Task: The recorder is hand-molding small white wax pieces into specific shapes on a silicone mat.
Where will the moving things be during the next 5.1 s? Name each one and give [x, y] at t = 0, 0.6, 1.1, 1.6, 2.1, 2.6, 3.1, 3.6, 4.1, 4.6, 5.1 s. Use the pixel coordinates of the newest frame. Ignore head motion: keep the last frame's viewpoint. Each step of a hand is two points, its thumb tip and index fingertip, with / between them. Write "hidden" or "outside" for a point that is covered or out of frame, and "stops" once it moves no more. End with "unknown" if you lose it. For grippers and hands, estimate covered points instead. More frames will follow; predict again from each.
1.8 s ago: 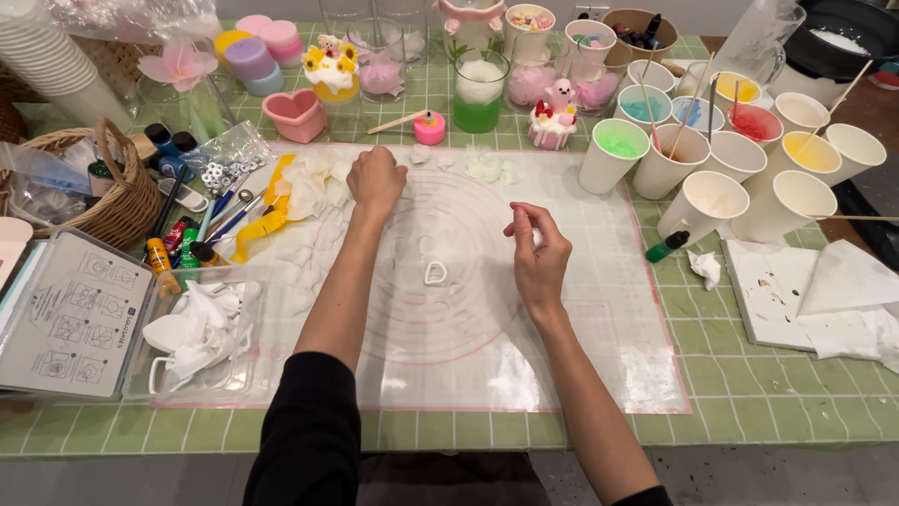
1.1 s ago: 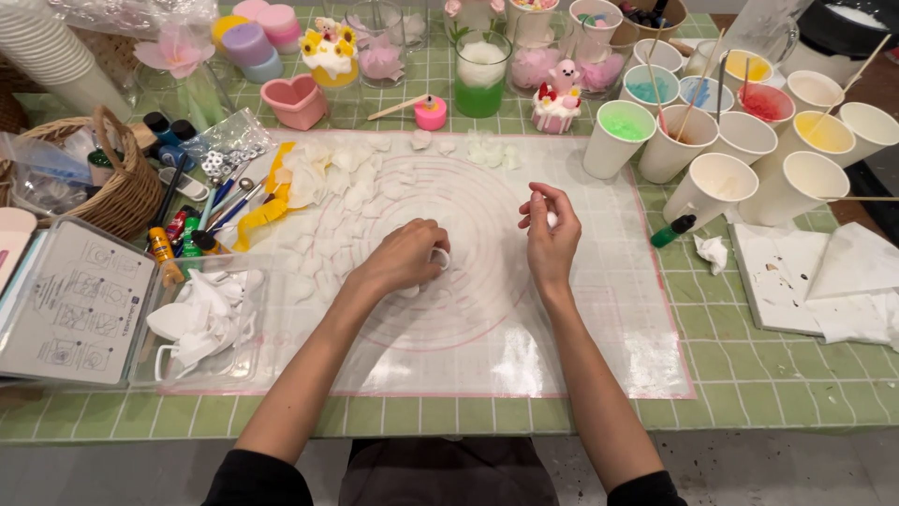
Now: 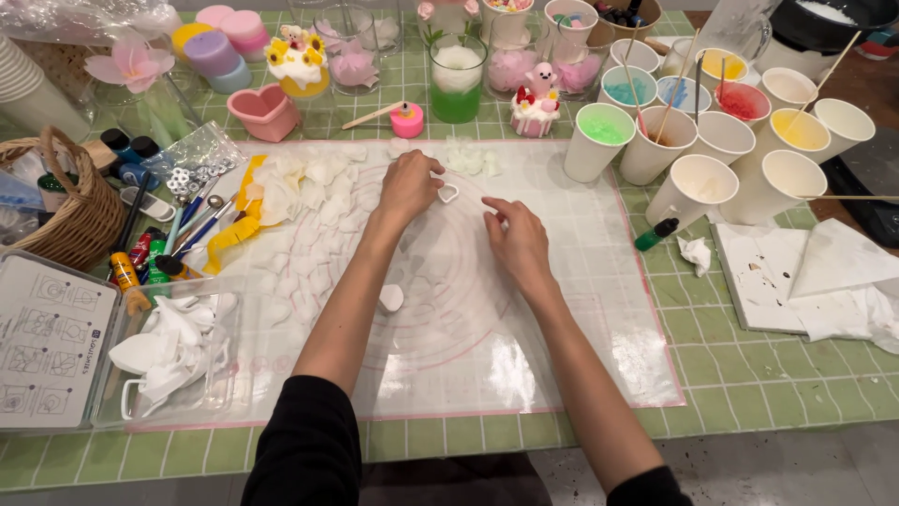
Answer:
left hand: [440, 188]/[439, 174] [448, 201]/[438, 187] [443, 204]/[437, 197] [441, 207]/[439, 203] [448, 208]/[443, 174] [457, 195]/[453, 179] [454, 197]/[454, 184] [447, 189]/[448, 172] [419, 185]/[430, 160] [419, 184]/[433, 166] [427, 185]/[435, 170]
right hand: [488, 216]/[485, 201] [455, 190]/[464, 207] [461, 199]/[474, 216] [461, 208]/[467, 212] [480, 207]/[459, 187] [486, 210]/[462, 193] [460, 216]/[465, 191] [442, 231]/[468, 189] [438, 194]/[449, 179] [446, 190]/[450, 176] [442, 188]/[443, 179]

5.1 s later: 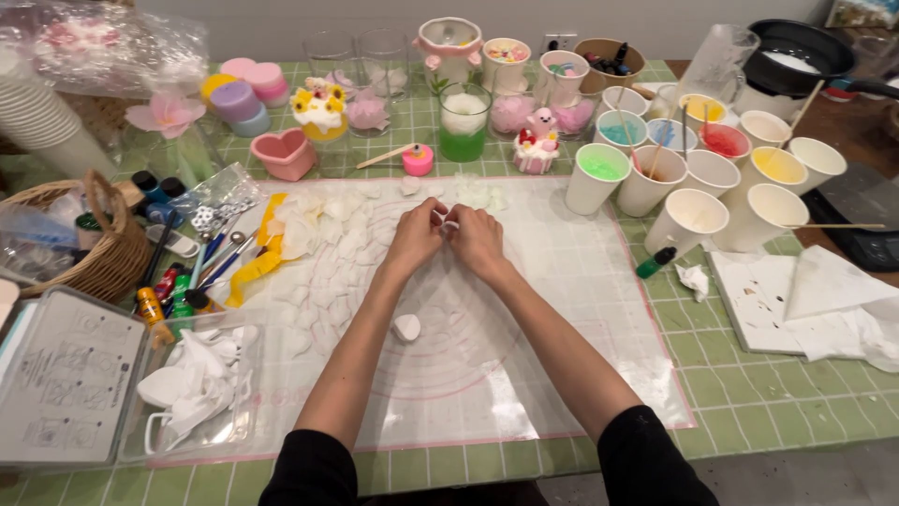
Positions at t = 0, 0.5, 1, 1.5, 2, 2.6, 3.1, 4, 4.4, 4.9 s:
white petal-shaped outline cutter: [448, 221] [445, 217] [468, 214] [471, 249] [476, 270] [480, 274] [484, 281] [451, 339] [441, 341] [441, 341]
white petal press mold half: hidden hidden hidden [500, 266] [507, 280] [510, 280] [510, 282] [485, 319] [483, 278] [474, 269]
thin translucent white wax petal: hidden hidden hidden [465, 243] [470, 265] [476, 271] [469, 272] [422, 242] [453, 254] [472, 266]
left hand: [436, 227]/[443, 213] [435, 229]/[440, 212] [429, 224]/[437, 208] [459, 239]/[461, 230] [463, 257]/[463, 247] [468, 267]/[469, 256] [476, 264]/[473, 255] [412, 243]/[411, 230] [442, 253]/[441, 244] [462, 263]/[464, 261]
right hand: [450, 230]/[450, 221] [449, 233]/[450, 228] [460, 210]/[457, 210] [473, 246]/[461, 242] [476, 265]/[474, 263] [480, 266]/[485, 269] [480, 265]/[477, 263] [466, 330]/[439, 298] [496, 266]/[486, 254] [490, 268]/[474, 248]

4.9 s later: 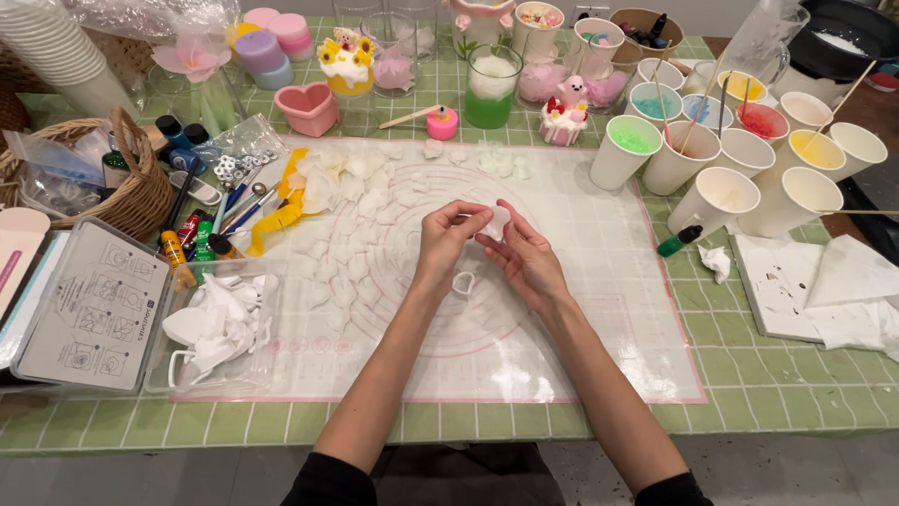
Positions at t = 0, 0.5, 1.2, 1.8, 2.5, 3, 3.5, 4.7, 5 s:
white petal press mold half: hidden hidden hidden [426, 287] [475, 208] [493, 219] [502, 214] [510, 226] [510, 225]
left hand: [486, 215]/[488, 213] [490, 218]/[487, 216] [495, 222]/[495, 211] [428, 308]/[425, 274] [485, 217]/[470, 199] [509, 228]/[484, 216] [503, 220]/[491, 208] [508, 233]/[511, 218] [505, 234]/[510, 218]
right hand: [512, 222]/[497, 204] [514, 216]/[493, 203] [509, 226]/[495, 208] [519, 215]/[500, 204] [517, 217]/[499, 201] [520, 217]/[494, 202] [507, 224]/[501, 196] [513, 231]/[505, 219] [513, 230]/[505, 221]

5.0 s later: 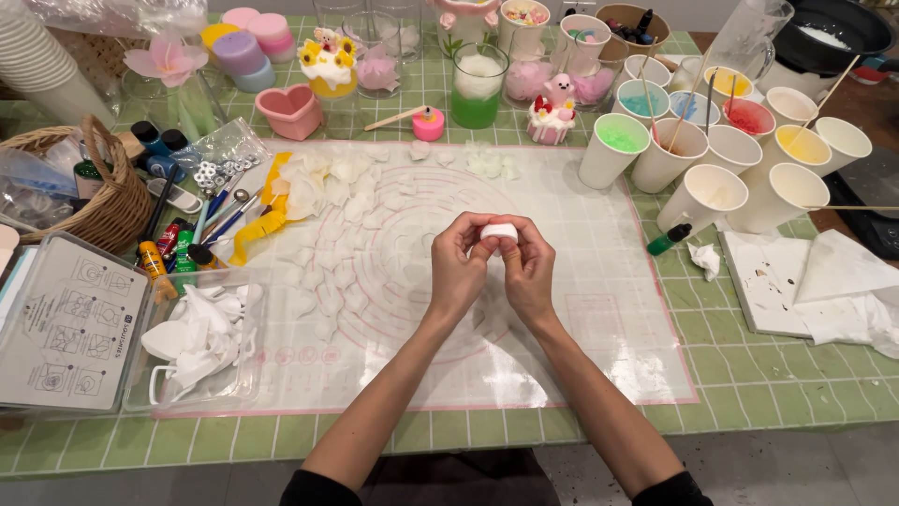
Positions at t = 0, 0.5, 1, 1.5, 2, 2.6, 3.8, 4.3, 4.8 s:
white petal press mold half: [499, 229] [496, 215] [493, 212] [492, 219] [486, 220] [457, 229] [431, 227] [434, 226] [439, 230]
white petal press mold half: [499, 236] [496, 227] [493, 224] [492, 229] [488, 231] [489, 230] [510, 248] stops
left hand: [494, 237]/[498, 222] [494, 225]/[494, 208] [500, 232]/[497, 207] [499, 230]/[495, 219] [482, 221]/[481, 219] [479, 221]/[479, 213] [459, 214]/[454, 223] [466, 215]/[465, 225] [468, 219]/[460, 225]
right hand: [502, 234]/[494, 224] [512, 226]/[515, 192] [504, 233]/[505, 206] [496, 236]/[500, 220] [491, 236]/[491, 218] [499, 235]/[498, 212] [482, 240]/[489, 223] stops

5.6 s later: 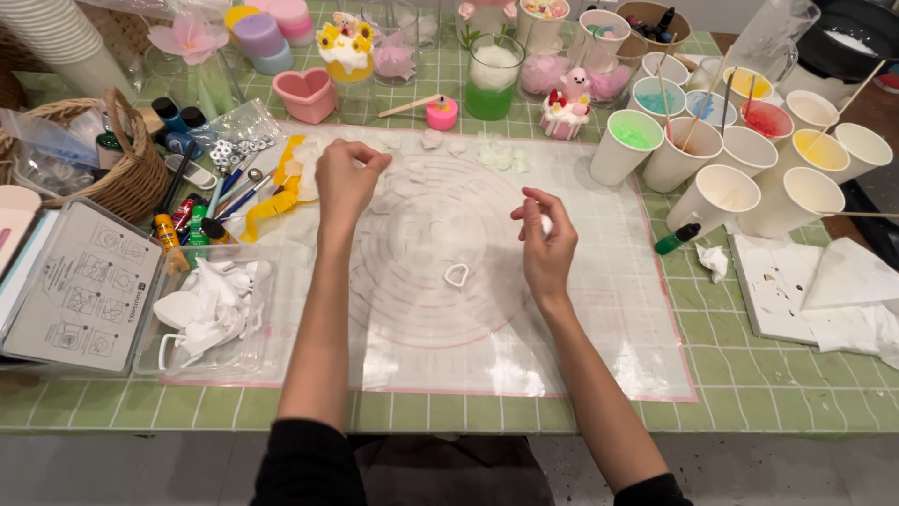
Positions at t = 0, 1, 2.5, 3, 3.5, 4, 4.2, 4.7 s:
white petal-shaped outline cutter: [457, 275] [457, 275] [473, 203] [472, 204] [473, 202] [473, 198] [471, 204] hidden
left hand: [386, 159]/[376, 159] [424, 340]/[438, 314] [458, 199]/[459, 190] [465, 210]/[461, 199] [466, 215]/[463, 205] [468, 205]/[462, 201] [463, 203]/[463, 197] [478, 203]/[470, 193]
right hand: [528, 201]/[523, 191] [562, 193]/[549, 189] [479, 211]/[486, 195] [469, 216]/[478, 203] [472, 219]/[485, 206] [471, 217]/[480, 206] [493, 201]/[489, 188] [477, 231]/[486, 200]

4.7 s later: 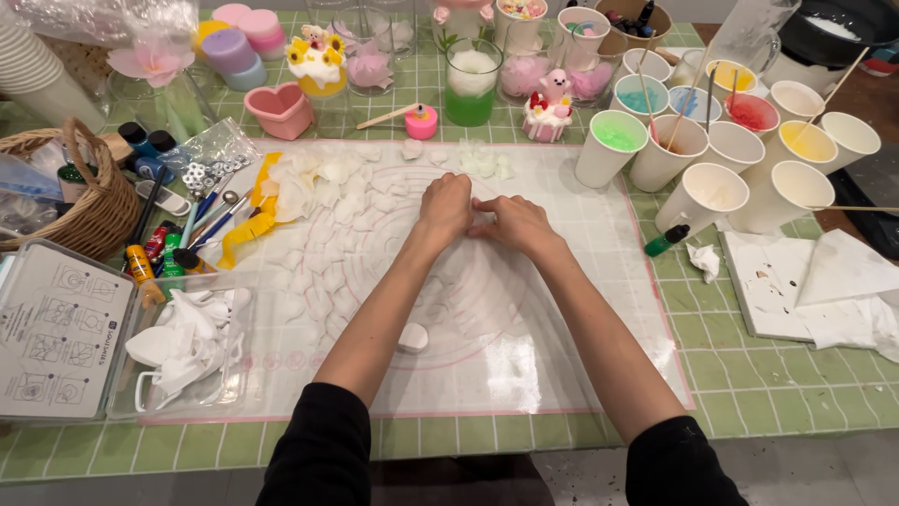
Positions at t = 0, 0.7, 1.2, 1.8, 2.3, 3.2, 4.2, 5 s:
white petal-shaped outline cutter: hidden hidden [452, 205] [455, 206] [462, 202] [479, 234] [472, 237] [470, 239]
white petal press mold half: hidden hidden hidden hidden hidden [500, 242] [501, 246] [488, 262]
left hand: [469, 208]/[460, 198] [457, 206]/[452, 193] [426, 198]/[434, 186] [433, 217]/[439, 207] [432, 197]/[432, 194] [473, 228]/[475, 221] [454, 217]/[457, 209] [454, 225]/[464, 228]
right hand: [469, 238]/[477, 205] [462, 250]/[473, 202] [443, 220]/[456, 202] [452, 209]/[473, 196] [470, 181]/[459, 186] [472, 235]/[466, 231] [474, 231]/[459, 213] [478, 233]/[461, 225]

